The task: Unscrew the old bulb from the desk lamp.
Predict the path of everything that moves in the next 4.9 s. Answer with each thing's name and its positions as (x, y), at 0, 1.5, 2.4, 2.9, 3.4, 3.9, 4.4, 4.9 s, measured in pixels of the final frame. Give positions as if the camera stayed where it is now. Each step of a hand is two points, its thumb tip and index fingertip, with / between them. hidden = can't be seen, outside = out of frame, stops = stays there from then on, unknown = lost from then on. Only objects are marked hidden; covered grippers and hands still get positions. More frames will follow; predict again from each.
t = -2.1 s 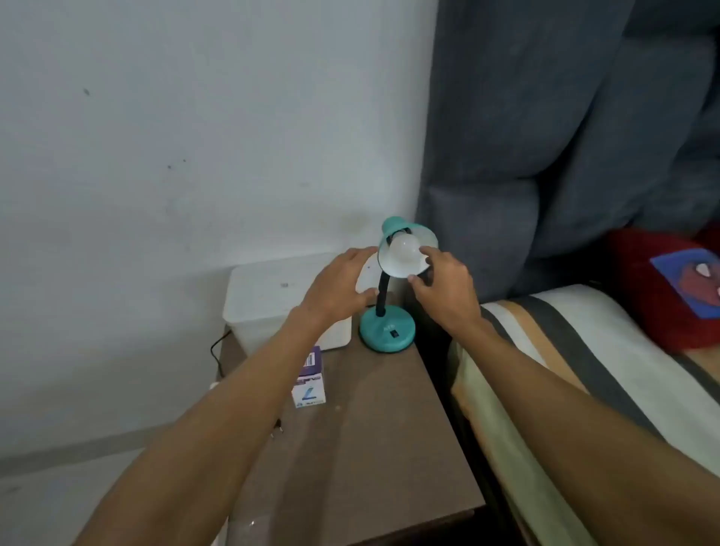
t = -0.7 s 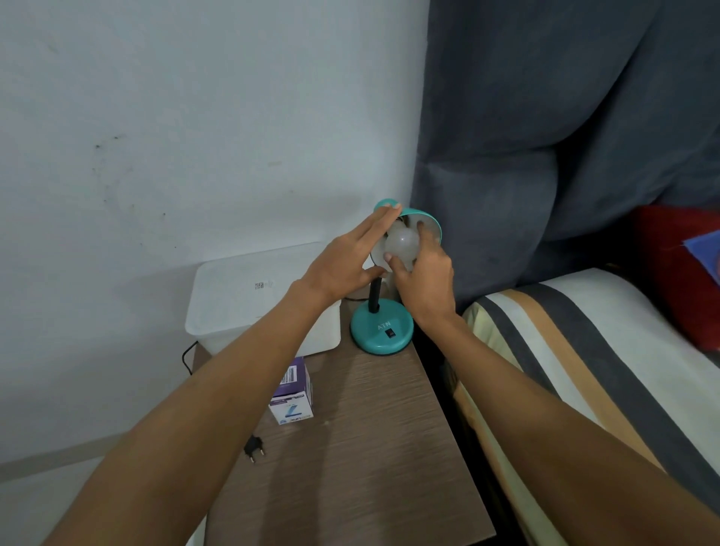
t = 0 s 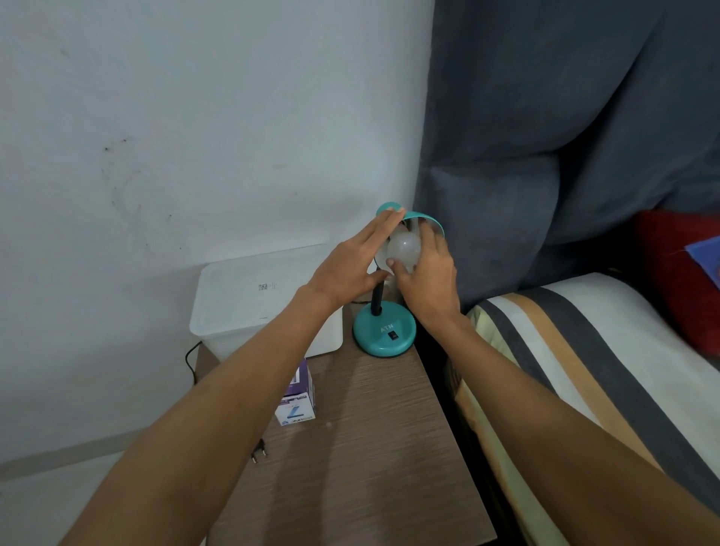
right hand: (394, 262)/(416, 225) (398, 245)/(410, 233) (389, 259)/(411, 225) (389, 251)/(421, 227) (387, 246)/(409, 222) (396, 251)/(412, 222) (398, 257)/(417, 223) (402, 253)/(427, 225)

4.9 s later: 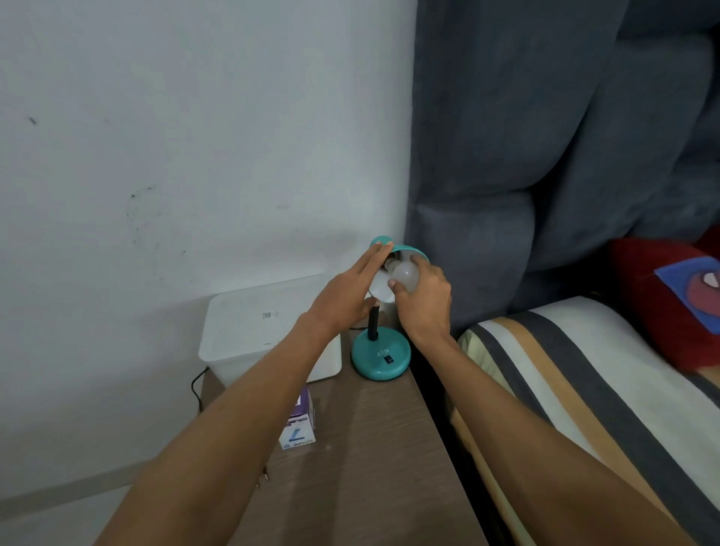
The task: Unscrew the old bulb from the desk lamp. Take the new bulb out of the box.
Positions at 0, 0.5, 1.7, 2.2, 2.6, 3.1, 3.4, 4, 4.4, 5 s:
white light bulb: (403, 274) (400, 319) (344, 397) hidden hidden hidden hidden hidden (360, 390) (360, 390)
white light bulb: hidden hidden hidden hidden hidden hidden (294, 406) (295, 405) (296, 404) (286, 385)
left hand: (376, 303)/(389, 243) (345, 349)/(325, 293) (315, 427)/(275, 382) (309, 427)/(271, 379) (307, 426)/(271, 377) (304, 429)/(273, 377) stops
right hand: (393, 281)/(415, 255) (391, 323)/(410, 292) (345, 403)/(361, 375) (294, 406)/(293, 388) (294, 411)/(286, 386) (292, 408)/(291, 397) (295, 368)/(298, 369) (293, 408)/(281, 392) (295, 402)/(286, 390) (276, 366)/(270, 353)

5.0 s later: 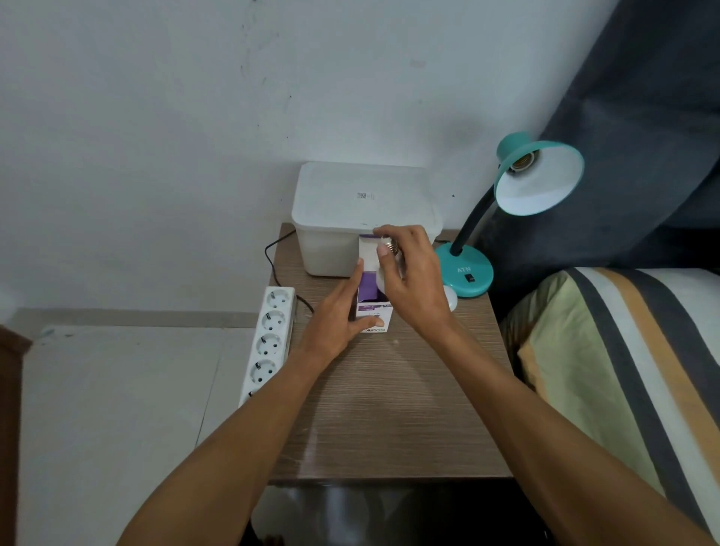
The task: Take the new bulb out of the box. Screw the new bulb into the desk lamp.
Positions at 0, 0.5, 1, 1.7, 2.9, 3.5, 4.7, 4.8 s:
white light bulb: (387, 268) (414, 316) (413, 322) (405, 329) (480, 262) (562, 193) (533, 186) (530, 185)
purple and white bulb carton: (372, 303) (375, 301) (375, 300) (375, 301) (396, 285) stops
left hand: (382, 320)/(359, 257) (382, 320)/(358, 257) (381, 320)/(353, 262) (379, 317)/(367, 270) (423, 286)/(403, 232) (507, 223)/(535, 133) (515, 213)/(539, 144) (514, 213)/(537, 143)
right hand: (385, 244)/(379, 230) (388, 257)/(402, 253) (395, 271)/(390, 271) (374, 288)/(388, 272) (484, 246)/(486, 236) (545, 205)/(580, 176) (524, 195)/(548, 165) (517, 204)/(544, 167)

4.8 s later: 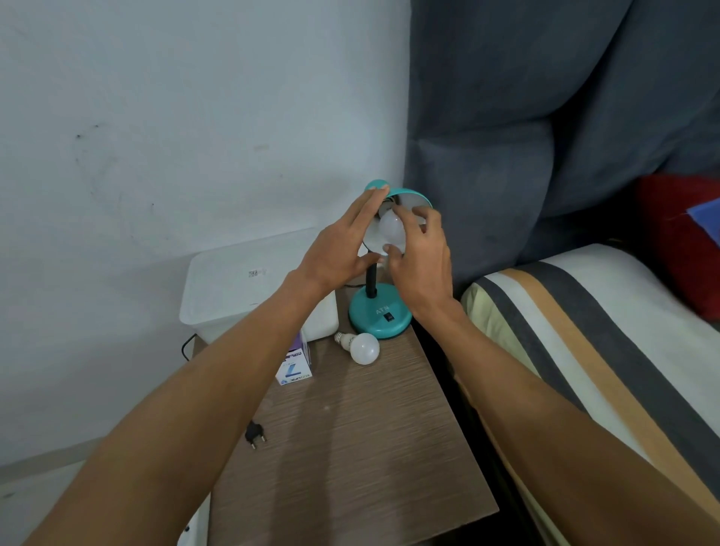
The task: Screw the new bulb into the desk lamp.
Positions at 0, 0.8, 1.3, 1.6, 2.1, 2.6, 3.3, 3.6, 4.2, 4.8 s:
right hand: (385, 248)/(396, 210) (392, 220)/(415, 205) (391, 219)/(411, 202) (384, 228)/(409, 204) (392, 223)/(414, 206) (390, 219)/(412, 205) (385, 219)/(403, 211) (376, 243)/(395, 204) (382, 233)/(396, 197) (378, 236)/(394, 197)

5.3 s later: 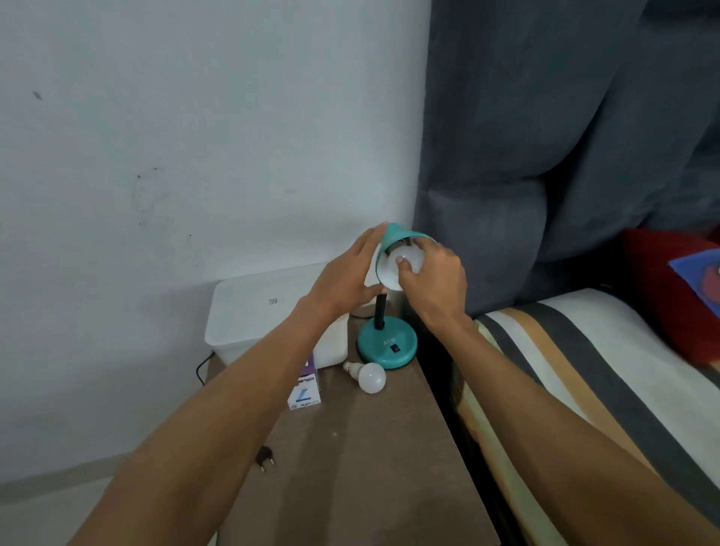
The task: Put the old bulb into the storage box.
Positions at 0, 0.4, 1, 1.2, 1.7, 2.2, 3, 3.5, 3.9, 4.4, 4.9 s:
white storage box lid: (274, 301) (274, 301) (270, 302) (270, 302) (269, 297) (263, 335) (325, 512) stops
left hand: (389, 288)/(383, 225) (309, 292)/(276, 254) (253, 319)/(225, 294) (258, 324)/(231, 294) (258, 319)/(227, 288) (249, 364)/(209, 325) outside/(241, 496) (310, 545)/(239, 495) (277, 458)/(223, 421) (265, 342)/(201, 309) (273, 336)/(214, 310)
right hand: (403, 258)/(414, 240) (327, 264)/(334, 239) (306, 305)/(333, 280) (299, 310)/(332, 280) (294, 304)/(331, 274) (291, 344)/(335, 302) (357, 527)/(396, 460) (356, 530)/(392, 466) (361, 448)/(377, 413) (355, 385)/(368, 352) (353, 380)/(364, 356)

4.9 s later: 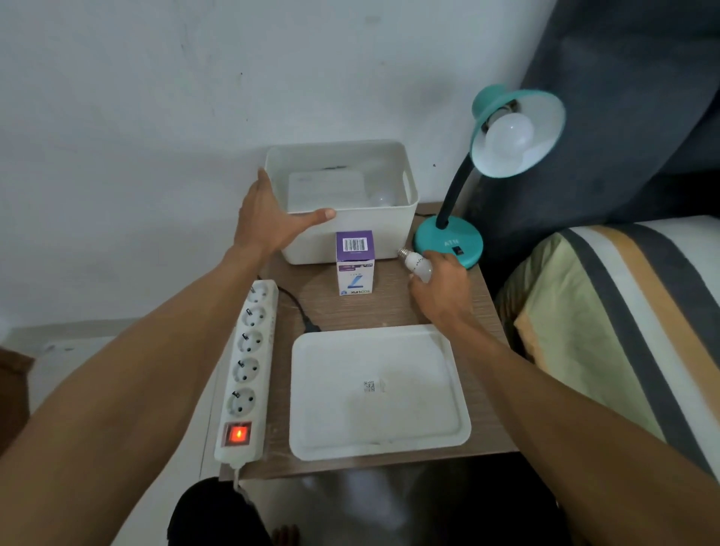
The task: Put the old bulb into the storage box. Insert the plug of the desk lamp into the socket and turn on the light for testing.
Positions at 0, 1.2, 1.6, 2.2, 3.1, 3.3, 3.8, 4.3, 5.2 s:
white light bulb: (419, 266) (341, 196) (347, 202) (347, 202) (347, 202) (347, 202) hidden hidden hidden
white storage box lid: (376, 388) (376, 388) (376, 388) (376, 388) (380, 381) (377, 349) (348, 200) (340, 171) (337, 174)
left hand: (335, 209)/(267, 174) (334, 208)/(273, 176) (333, 205)/(272, 173) (343, 329)/(286, 293) (368, 409)/(302, 353) (366, 377)/(296, 329) (334, 224)/(283, 198) (326, 184)/(284, 174) (315, 182)/(279, 166)
right hand: (412, 274)/(427, 251) (338, 201)/(343, 179) (341, 191)/(354, 165) (395, 307)/(404, 290) (427, 392)/(458, 351) (424, 361)/(460, 318) (395, 211)/(433, 183) (378, 174)/(412, 155) (381, 178)/(404, 164)

